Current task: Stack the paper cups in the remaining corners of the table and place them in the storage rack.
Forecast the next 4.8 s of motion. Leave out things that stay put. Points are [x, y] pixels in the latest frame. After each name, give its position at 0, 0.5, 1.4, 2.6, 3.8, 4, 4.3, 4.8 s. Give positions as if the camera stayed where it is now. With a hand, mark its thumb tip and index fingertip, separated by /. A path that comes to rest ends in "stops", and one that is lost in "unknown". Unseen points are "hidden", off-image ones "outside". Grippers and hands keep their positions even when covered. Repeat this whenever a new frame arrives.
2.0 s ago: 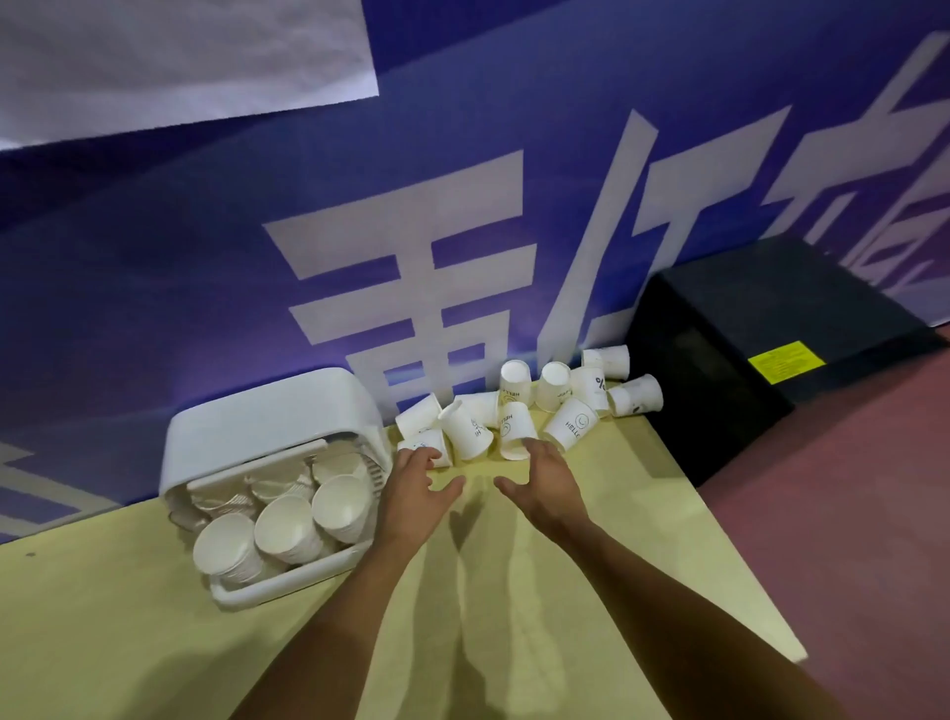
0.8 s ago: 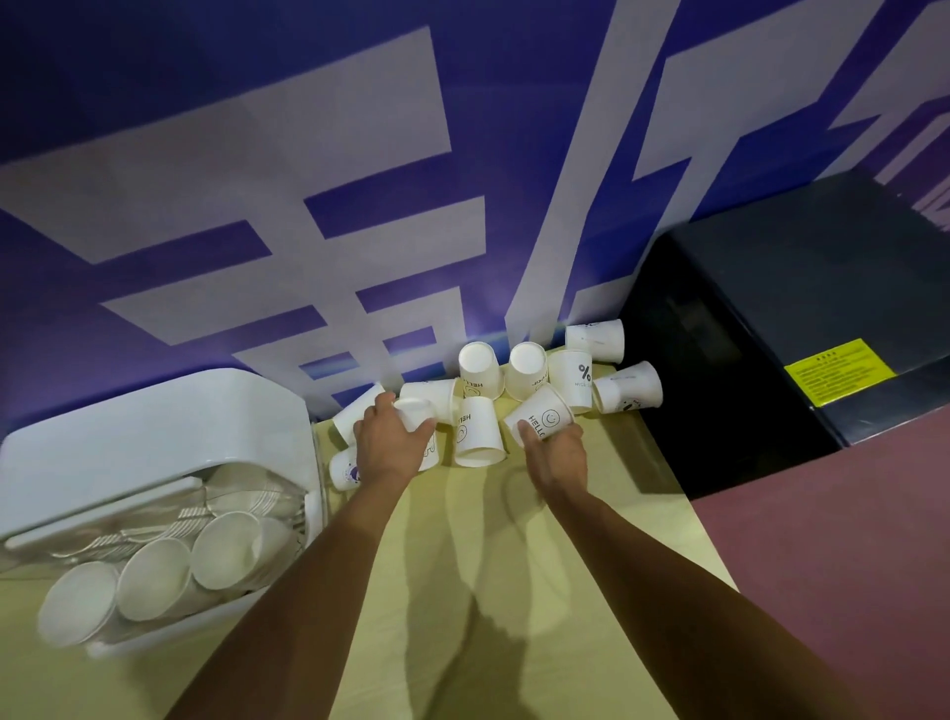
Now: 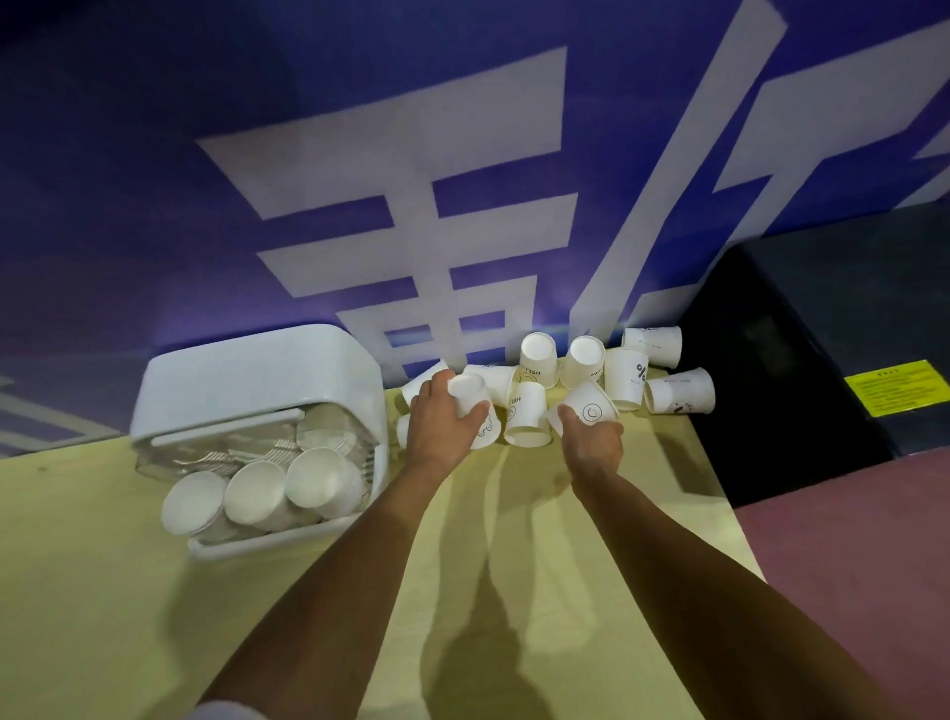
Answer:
white paper cup with bunny drawing: [473, 408] [402, 453] [184, 512] [216, 499] [249, 493] [252, 494] stops
white paper cup with smiley print: [583, 410] [486, 409] [299, 458] [312, 481] [319, 478] [321, 476] stops
left hand: [484, 402]/[452, 373] [406, 451]/[384, 416] [163, 534]/[136, 520] [228, 543]/[200, 507] [262, 506]/[214, 474] [257, 513]/[213, 482] [253, 517]/[219, 486] [257, 519]/[223, 487]
right hand: [562, 407]/[600, 427] [464, 423]/[501, 411] [282, 498]/[321, 437] [287, 513]/[330, 462] [293, 509]/[333, 451] [293, 507]/[334, 452] [295, 507]/[336, 452] [302, 508]/[348, 449]

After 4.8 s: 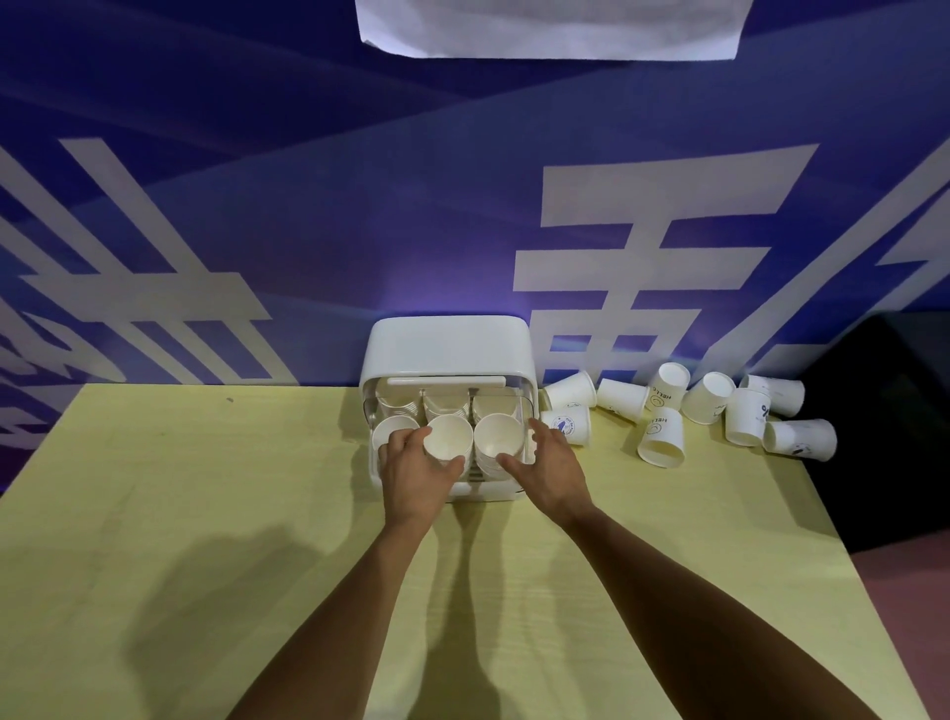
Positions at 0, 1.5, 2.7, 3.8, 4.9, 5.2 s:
white paper cup with blue logo: [567, 426] [579, 422] [548, 402] [390, 421] [400, 441] [400, 439]
white paper cup with smiley print: [662, 436] [664, 427] [608, 371] [463, 423] [447, 439] [448, 439]
left hand: [459, 457]/[428, 428] [593, 454]/[574, 405] [553, 426]/[527, 382] [403, 446]/[370, 417] [409, 455]/[382, 423] [410, 453]/[381, 422]
right hand: [498, 456]/[530, 419] [643, 434]/[687, 446] [593, 386]/[635, 368] [440, 446]/[458, 388] [431, 450]/[451, 419] [430, 449]/[452, 419]

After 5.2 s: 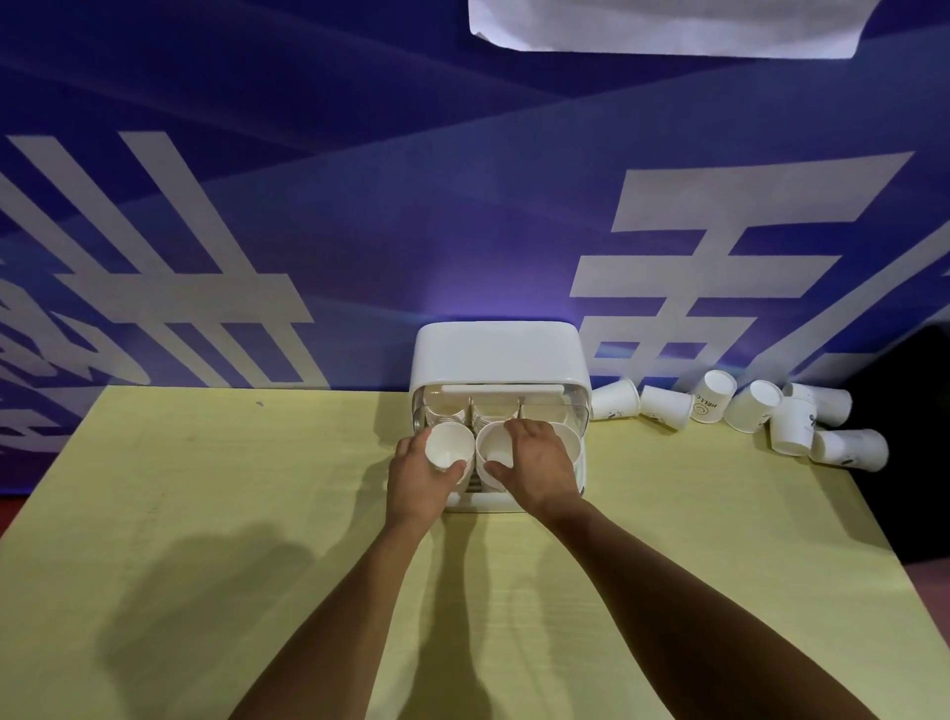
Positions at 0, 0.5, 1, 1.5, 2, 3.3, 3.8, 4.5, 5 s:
white paper cup with small dark print: [613, 401] [613, 401] [613, 401] [613, 401] [613, 401] [637, 428] [665, 439] [544, 425] [500, 433]
plain-looking white paper cup: [667, 407] [667, 407] [667, 407] [667, 407] [667, 407] [673, 423] [710, 446] [628, 444] [588, 445]
left hand: [463, 464]/[429, 430] [466, 456]/[440, 427] [572, 461]/[556, 436] [705, 467]/[679, 432] [669, 442]/[637, 399] [644, 448]/[622, 415] [673, 459]/[645, 421] [563, 447]/[516, 417] [520, 458]/[476, 422]
right hand: [486, 460]/[506, 428] [506, 467]/[526, 423] [603, 462]/[628, 422] [750, 475]/[779, 445] [709, 444]/[727, 415] [677, 449]/[682, 418] [700, 470]/[719, 440] [620, 469]/[645, 421] [564, 465]/[587, 405]

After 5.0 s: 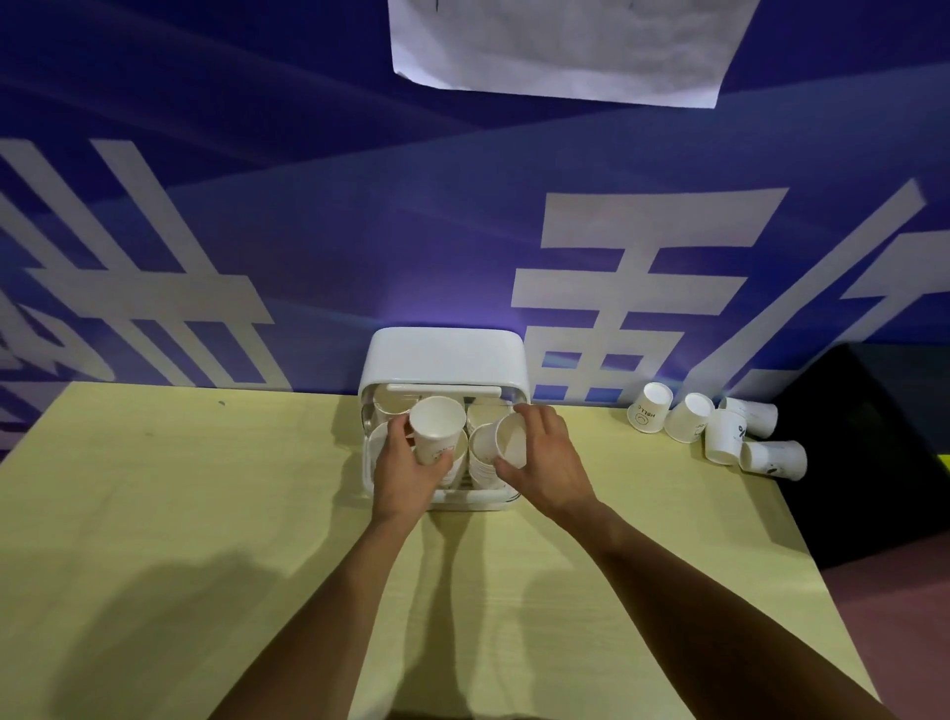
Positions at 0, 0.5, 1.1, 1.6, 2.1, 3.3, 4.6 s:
white paper cup with small dark print: [436, 428] [444, 427] [444, 438] [442, 443] stops
plain-looking white paper cup: [514, 439] [494, 438] [490, 443] [489, 444] [490, 445] [503, 443] [503, 443]
left hand: [454, 452]/[416, 418] [459, 451]/[419, 412] [461, 456]/[425, 423] [451, 460]/[421, 429] [450, 459]/[422, 429] [654, 454]/[633, 423] [670, 414]/[652, 388]
right hand: [492, 458]/[517, 404] [478, 453]/[499, 405] [476, 458]/[500, 421] [477, 457]/[506, 423] [479, 456]/[505, 426] [686, 462]/[725, 449] [688, 414]/[706, 397]

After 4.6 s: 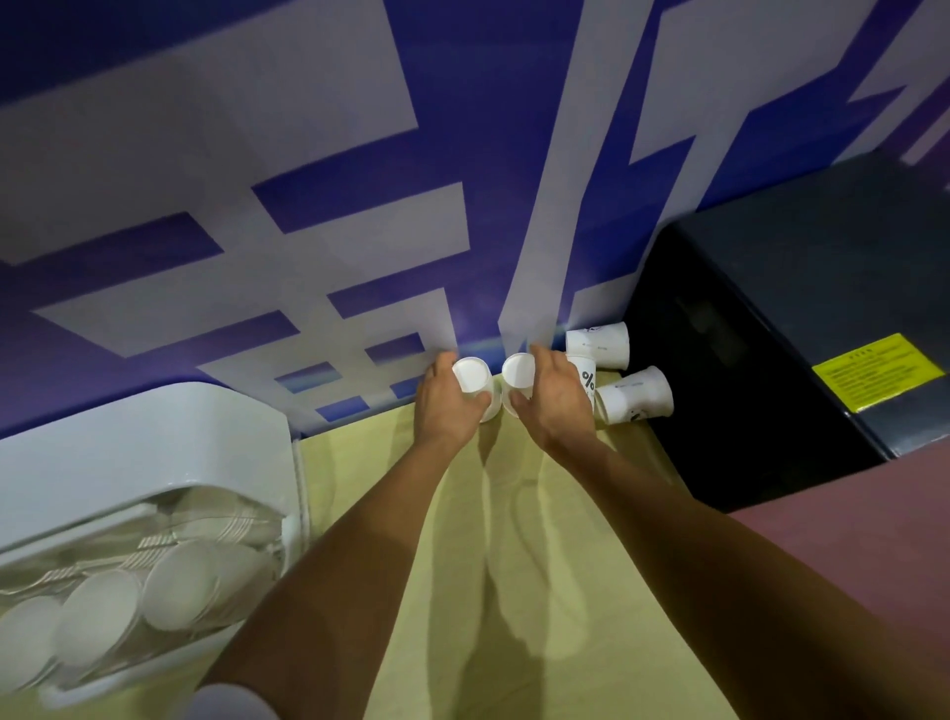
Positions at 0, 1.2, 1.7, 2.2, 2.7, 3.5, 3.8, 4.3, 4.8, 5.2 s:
white paper cup with black lettering: [475, 386] [113, 632] outside outside outside [13, 615] [9, 618] [26, 622] [27, 636] [55, 624]
white paper cup with black lettering: [521, 382] [224, 538] [113, 605] [136, 595] [51, 630] [36, 633] [56, 632] [72, 629] [81, 628] [90, 623]
left hand: [489, 393]/[460, 363] [81, 675]/[42, 634] outside outside outside [24, 685]/outside [17, 673]/outside [22, 677]/outside [16, 671]/outside [33, 663]/outside
right hand: [511, 385]/[530, 351] [208, 588]/[256, 520] [98, 677]/[163, 610] [99, 664]/[164, 599] [34, 707]/[80, 629] outside/[17, 585] outside/[59, 562] [9, 700]/[65, 580] [47, 685]/[87, 594] [63, 677]/[102, 587]

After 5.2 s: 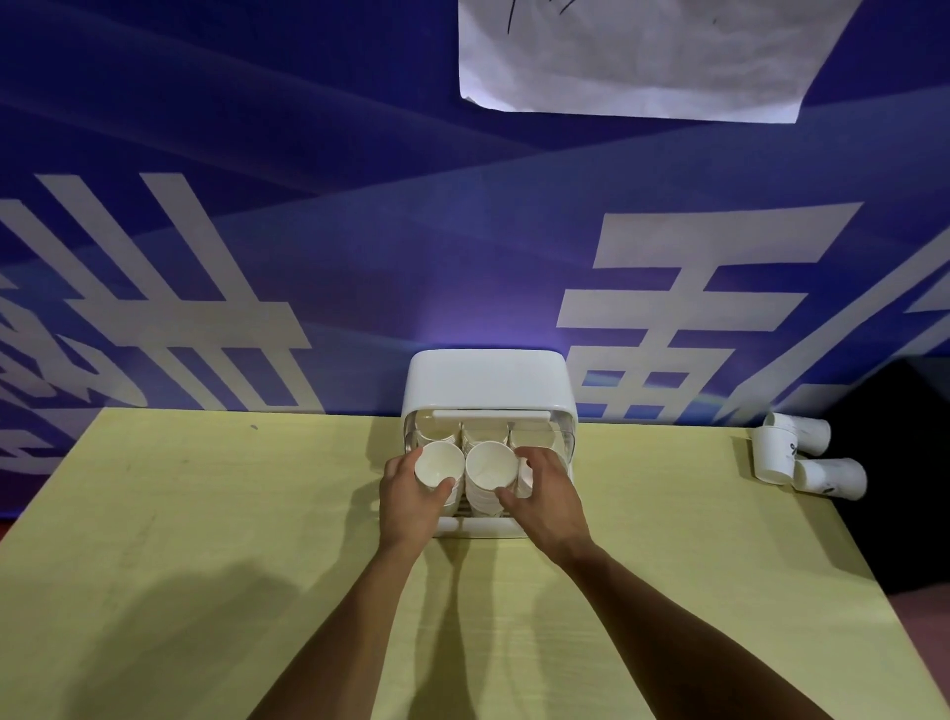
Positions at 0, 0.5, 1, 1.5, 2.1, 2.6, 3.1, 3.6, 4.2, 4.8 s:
white paper cup with percent sign: [773, 454] [773, 454] [773, 454] [773, 454] [773, 454] [773, 454] [775, 450] [767, 443] [685, 436] [523, 452]
white paper cup with dark graphic: [830, 478] [830, 478] [830, 478] [830, 478] [830, 478] [830, 478] [827, 472] [824, 472] [744, 444] [582, 437]
left hand: [450, 481]/[421, 451] [477, 475]/[456, 450] [518, 472]/[502, 451] [670, 479]/[651, 457] [770, 488]/[739, 467] [797, 480]/[756, 457] [794, 467]/[755, 446] [784, 462]/[745, 436] [703, 458]/[664, 426] [540, 486]/[502, 444]
right hand: [496, 489]/[517, 449] [512, 479]/[517, 460] [548, 478]/[556, 454] [697, 490]/[707, 466] [822, 510]/[835, 496] [829, 489]/[839, 494] [830, 467]/[819, 490] [817, 464]/[818, 489] [730, 458]/[754, 458] [567, 462]/[589, 438]

